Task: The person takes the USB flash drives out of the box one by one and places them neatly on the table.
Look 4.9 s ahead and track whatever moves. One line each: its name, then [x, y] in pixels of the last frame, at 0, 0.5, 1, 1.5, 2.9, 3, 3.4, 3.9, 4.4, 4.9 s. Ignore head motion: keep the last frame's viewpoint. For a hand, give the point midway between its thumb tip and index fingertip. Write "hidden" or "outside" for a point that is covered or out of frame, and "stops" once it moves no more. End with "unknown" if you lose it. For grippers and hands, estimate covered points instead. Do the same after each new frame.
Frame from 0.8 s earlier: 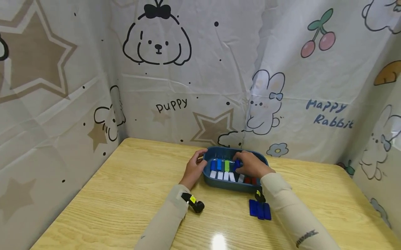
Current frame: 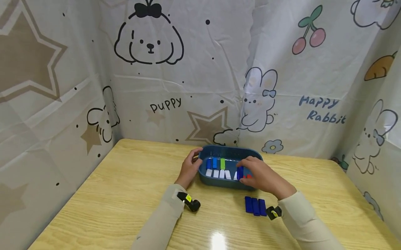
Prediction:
dark blue USB flash drive: [240, 173] [241, 189] [243, 199] [242, 202] stops
right hand: [232, 173] [235, 189] [236, 198] [235, 200] [235, 202] [235, 202] [235, 202] [233, 193] [228, 179] [222, 168]

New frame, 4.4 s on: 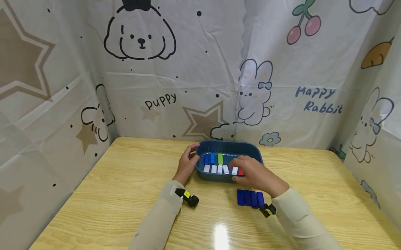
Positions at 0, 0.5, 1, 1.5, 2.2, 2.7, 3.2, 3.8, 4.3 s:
right hand: [225, 173] [220, 163] [217, 158] [216, 157] [214, 157] [213, 160] stops

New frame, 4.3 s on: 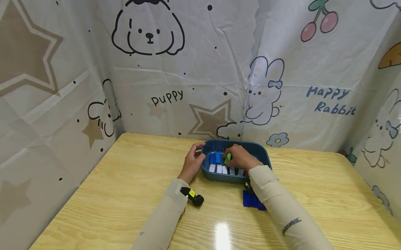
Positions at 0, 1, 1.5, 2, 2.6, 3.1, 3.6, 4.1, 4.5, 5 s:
green USB flash drive: [227, 159] [234, 159] [239, 168] [239, 185] [240, 194] [239, 196] stops
right hand: [220, 160] [225, 161] [231, 170] [232, 187] [231, 196] [232, 197] [232, 198] [231, 198] [228, 187] [224, 165]

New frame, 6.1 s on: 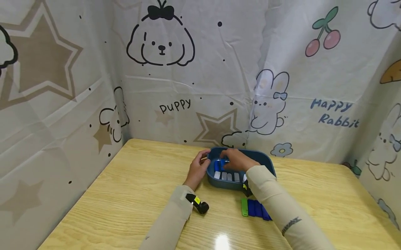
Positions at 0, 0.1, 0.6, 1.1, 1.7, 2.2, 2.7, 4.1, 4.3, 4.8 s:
light blue USB flash drive: [222, 165] [222, 165] [222, 164] [222, 164] [223, 165] [224, 165] [227, 162] [239, 197] [239, 200] [239, 202]
right hand: [217, 161] [217, 162] [216, 163] [216, 164] [216, 166] [217, 166] [220, 164] [230, 198] [231, 201] [231, 203]

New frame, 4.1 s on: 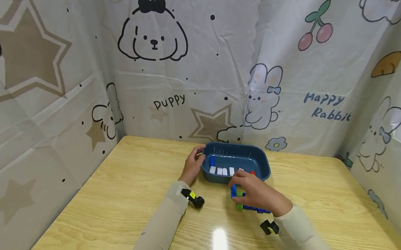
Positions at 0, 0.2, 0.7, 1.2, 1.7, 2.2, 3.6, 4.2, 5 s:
light blue USB flash drive: [234, 191] [234, 194] [234, 196] stops
right hand: [225, 192] [225, 195] [226, 197] [226, 200] [226, 200] [226, 199] [221, 193] [212, 167] [208, 157]

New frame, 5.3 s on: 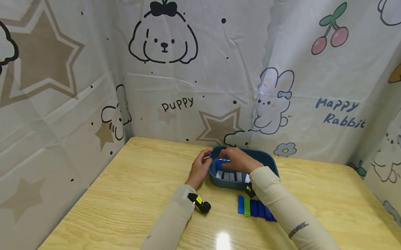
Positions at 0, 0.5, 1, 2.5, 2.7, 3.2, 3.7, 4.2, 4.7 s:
royal blue USB flash drive: [219, 165] [219, 165] [219, 165] [225, 163] [224, 164] [225, 164] [224, 160] [230, 173] [235, 192]
right hand: [215, 161] [213, 160] [213, 164] [217, 166] [217, 166] [217, 165] [216, 162] [222, 174] [227, 192]

